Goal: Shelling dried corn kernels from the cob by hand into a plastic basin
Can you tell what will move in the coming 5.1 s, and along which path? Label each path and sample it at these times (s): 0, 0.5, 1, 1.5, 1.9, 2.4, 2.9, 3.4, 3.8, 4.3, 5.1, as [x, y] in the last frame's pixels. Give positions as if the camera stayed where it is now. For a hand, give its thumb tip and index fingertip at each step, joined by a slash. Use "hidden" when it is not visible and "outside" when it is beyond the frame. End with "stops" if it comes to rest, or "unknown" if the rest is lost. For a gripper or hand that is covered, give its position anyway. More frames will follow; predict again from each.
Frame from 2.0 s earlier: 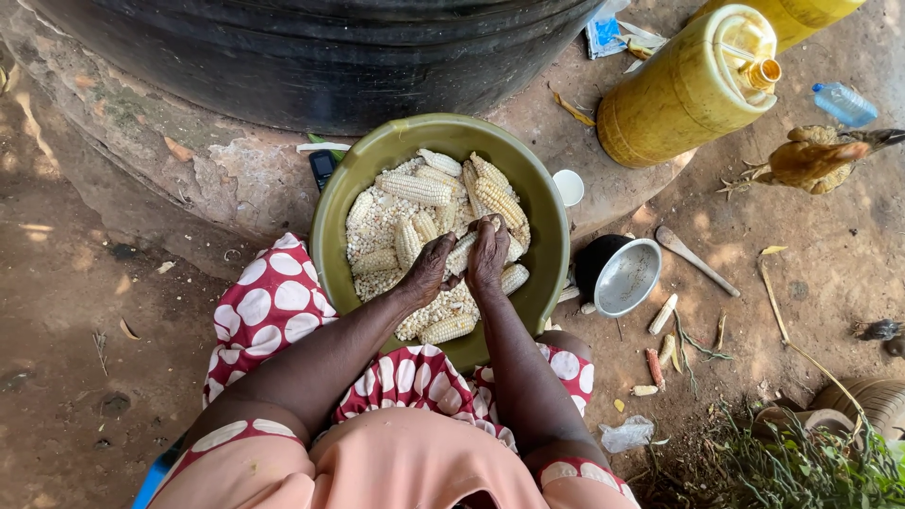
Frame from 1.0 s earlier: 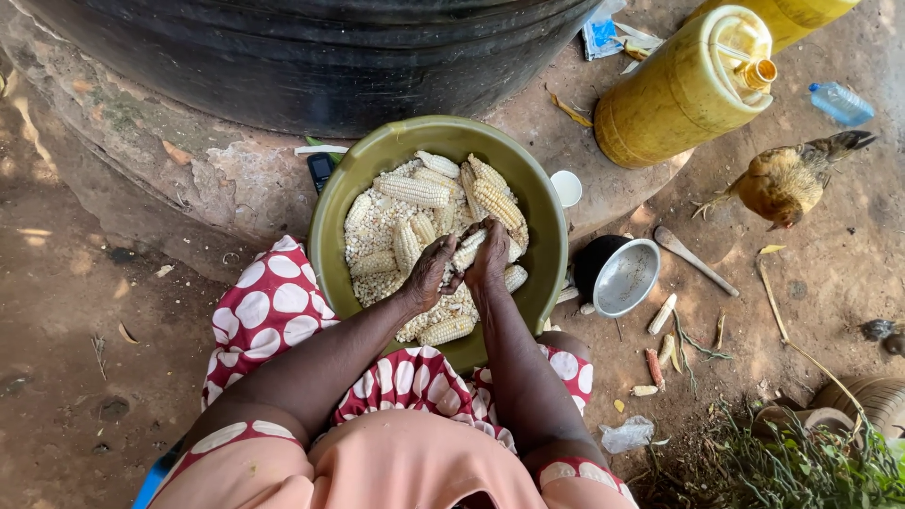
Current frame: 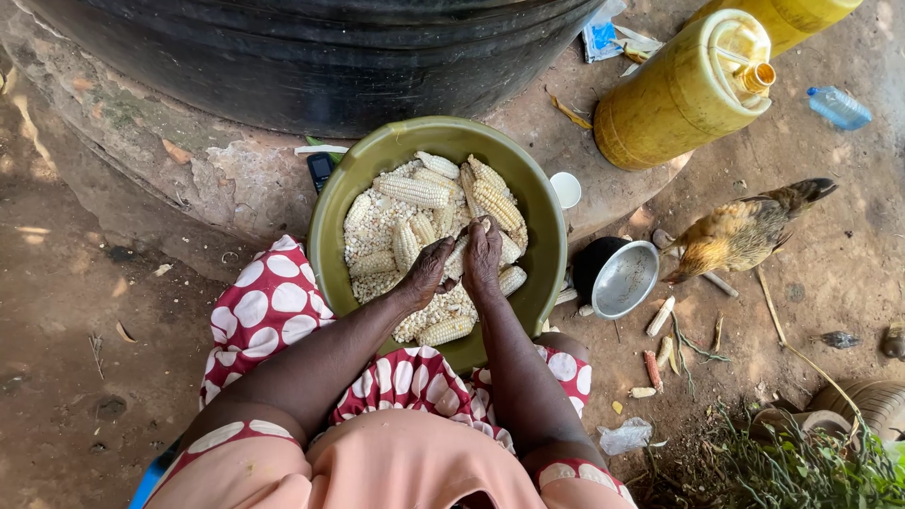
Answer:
left hand: [452, 237]/[458, 256] [449, 225]/[470, 245] [450, 229]/[462, 245] [454, 230]/[469, 236] [463, 252]/[461, 237] [462, 235]/[460, 241] [447, 230]/[454, 244] [464, 239]/[457, 250] [452, 236]/[457, 250] [446, 222]/[452, 245] [457, 238]/[457, 260]
right hand: [473, 224]/[469, 227] [461, 218]/[453, 231] [459, 223]/[453, 225] [462, 218]/[453, 225] [465, 217]/[454, 231] [470, 214]/[456, 229] [459, 219]/[451, 232] [482, 214]/[465, 232] [470, 215]/[458, 234] [477, 215]/[461, 232] [494, 213]/[470, 234]

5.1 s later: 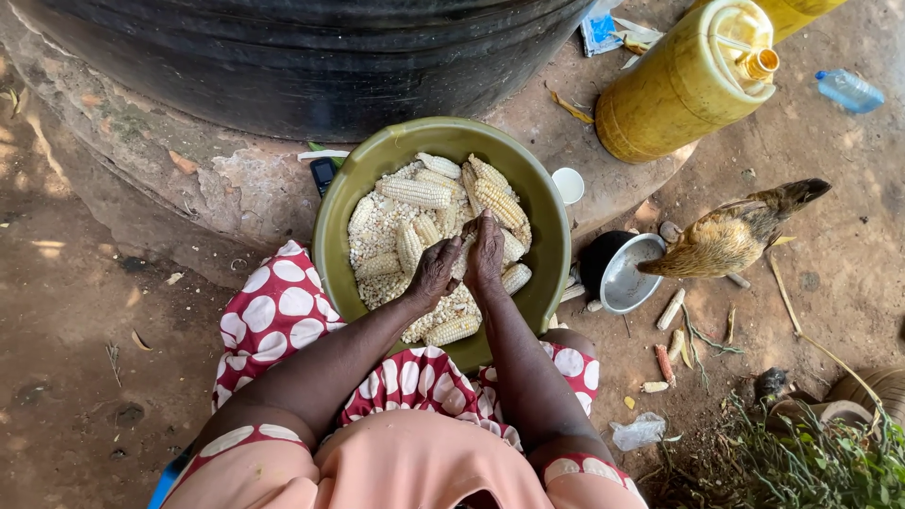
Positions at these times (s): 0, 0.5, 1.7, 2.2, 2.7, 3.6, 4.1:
small white corn cob: [464, 254] [465, 257] [468, 260] [513, 268] [518, 271] [604, 345] [653, 388]
left hand: [458, 236]/[460, 259] [460, 237]/[460, 256] [451, 265]/[448, 257] [404, 238]/[410, 248] [388, 253]/[373, 236] [369, 239]/[337, 212] [367, 249]/[333, 212]
right hand: [495, 211]/[472, 232] [493, 209]/[465, 234] [469, 240]/[474, 232] [507, 244]/[518, 248] [509, 258]/[522, 260] [593, 260]/[603, 263] [540, 290]/[566, 275]

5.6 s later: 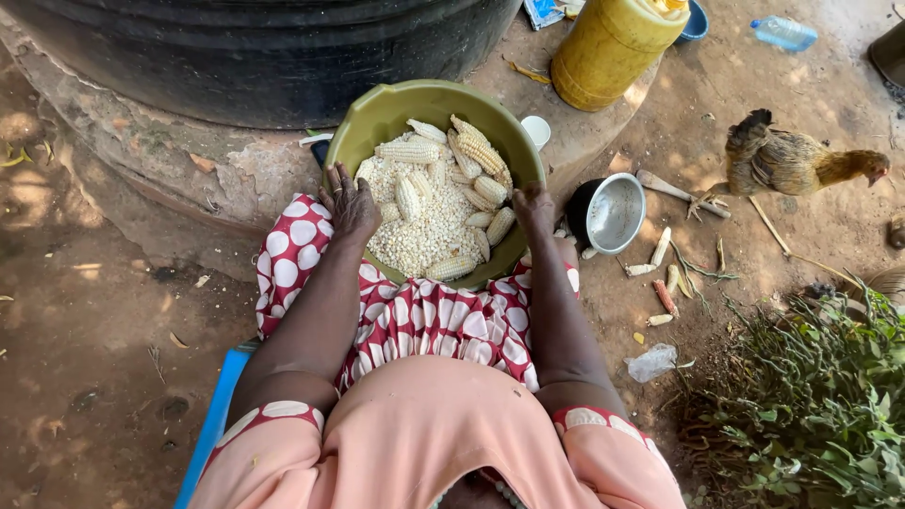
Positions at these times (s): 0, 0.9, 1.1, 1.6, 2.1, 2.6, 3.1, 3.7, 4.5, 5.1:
large pale yellow corn cob: [481, 154] [480, 187] [457, 195] [414, 194] [425, 199] [406, 202] [403, 209] [408, 205] [409, 217] [420, 218]
left hand: [379, 207]/[359, 181] [426, 249]/[421, 244] [437, 222]/[430, 227] [418, 204]/[403, 196] [419, 221]/[413, 204] [423, 219]/[426, 228] [412, 238]/[415, 236] [429, 210]/[429, 229] [434, 237]/[429, 237] [440, 220]/[442, 239]
right hand: [510, 189]/[518, 189] [483, 207]/[501, 198] [468, 208]/[473, 207] [432, 223]/[428, 213] [442, 222]/[444, 215] [442, 203]/[433, 200] [432, 207]/[423, 205] [447, 200]/[435, 196] [444, 206]/[431, 205] [459, 202]/[447, 202]

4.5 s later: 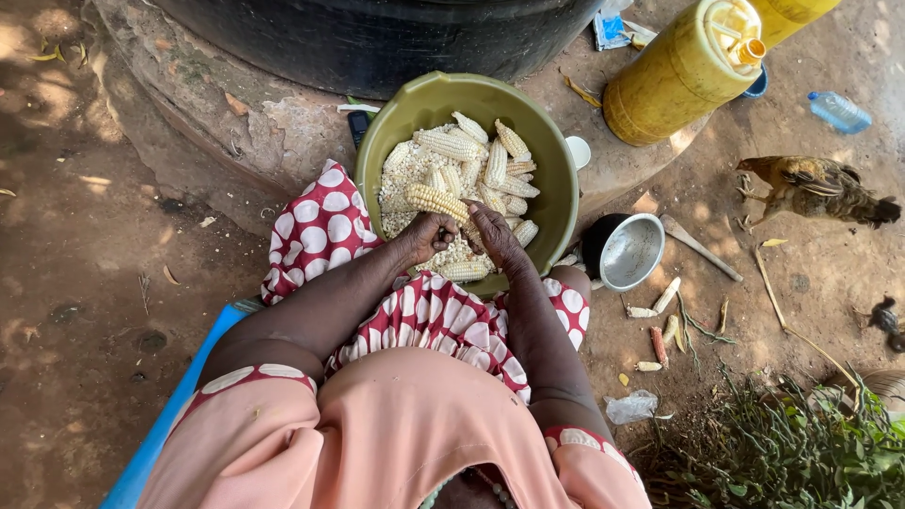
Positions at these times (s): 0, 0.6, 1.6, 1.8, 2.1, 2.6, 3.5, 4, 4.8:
large pale yellow corn cob: [438, 202] [450, 206] [454, 203] [458, 200] stops
left hand: [456, 228]/[451, 226] [468, 213]/[464, 232] [456, 216]/[460, 226] [458, 225]/[454, 233] [455, 185]/[457, 218] [450, 213]/[454, 222] [442, 209]/[454, 211] [442, 197]/[455, 212] [448, 202]/[453, 213]
right hand: [475, 200]/[461, 195] [490, 200]/[476, 197] [496, 200]/[484, 199] stops

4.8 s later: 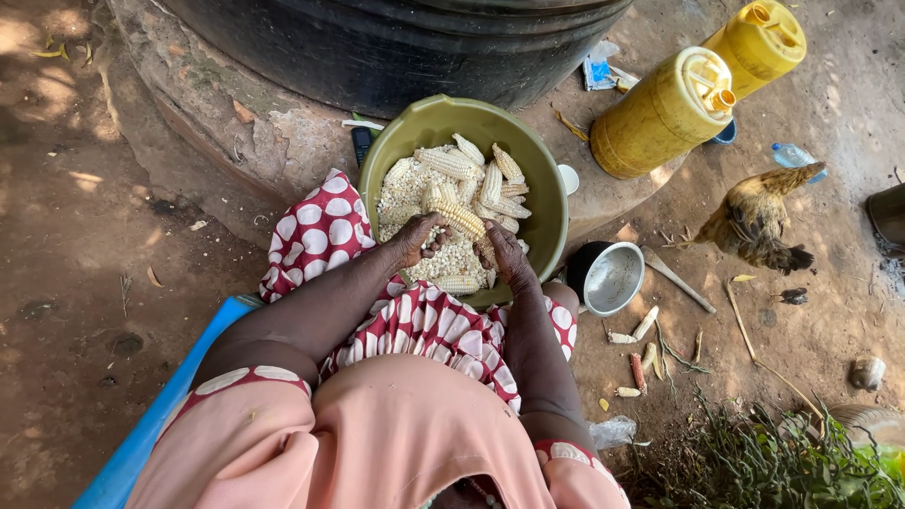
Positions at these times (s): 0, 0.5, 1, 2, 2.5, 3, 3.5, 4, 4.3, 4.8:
large pale yellow corn cob: [460, 216] [462, 215] [448, 210] [442, 207] stops
left hand: [446, 221]/[450, 232] [448, 243]/[444, 254] [463, 230]/[458, 244] [459, 228]/[452, 242] [458, 232]/[455, 244] [445, 242]/[449, 245] [460, 217]/[451, 242] [459, 224]/[455, 245] [454, 235]/[450, 244] [460, 231]/[451, 243]
right hand: [497, 221]/[484, 218] [503, 220]/[491, 217] [480, 215]/[468, 210] [472, 213]/[463, 208] stops

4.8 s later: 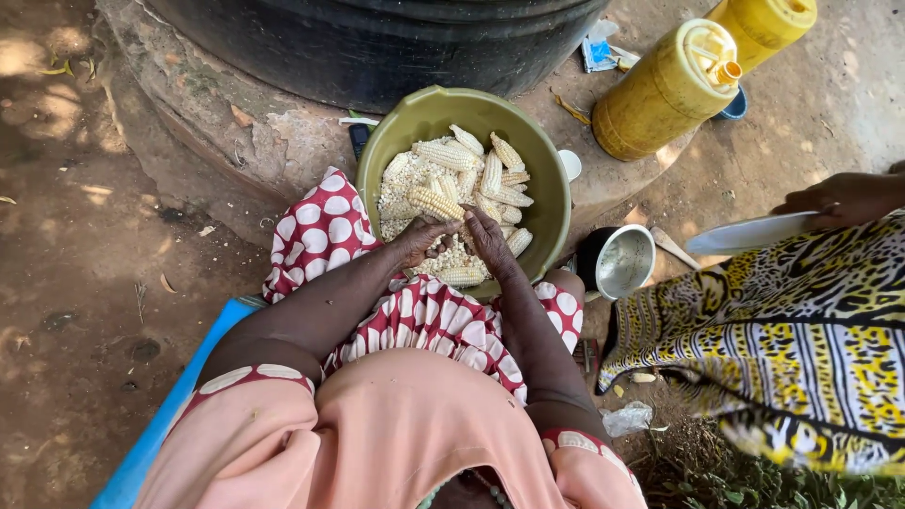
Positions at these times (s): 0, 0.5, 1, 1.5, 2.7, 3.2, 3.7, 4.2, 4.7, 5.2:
large pale yellow corn cob: [440, 205] [441, 207] [445, 208] [443, 208] [460, 212] [456, 205] [462, 209] [466, 209] [467, 211] [469, 219]
left hand: [461, 223]/[453, 235] [456, 211]/[456, 234] [452, 228]/[448, 235] [453, 219]/[451, 230] [450, 198]/[453, 223] [445, 225]/[450, 228] [447, 208]/[447, 223] [448, 206]/[452, 225] [444, 217]/[448, 226] [452, 200]/[451, 228]
right hand: [470, 208]/[460, 202] [474, 211]/[460, 202] [479, 211]/[469, 201] [476, 212]/[464, 203] [490, 207]/[477, 199] [497, 210]/[485, 201] [500, 209]/[486, 203] [501, 208]/[486, 202] [501, 205]/[486, 201] [490, 223]/[481, 208]

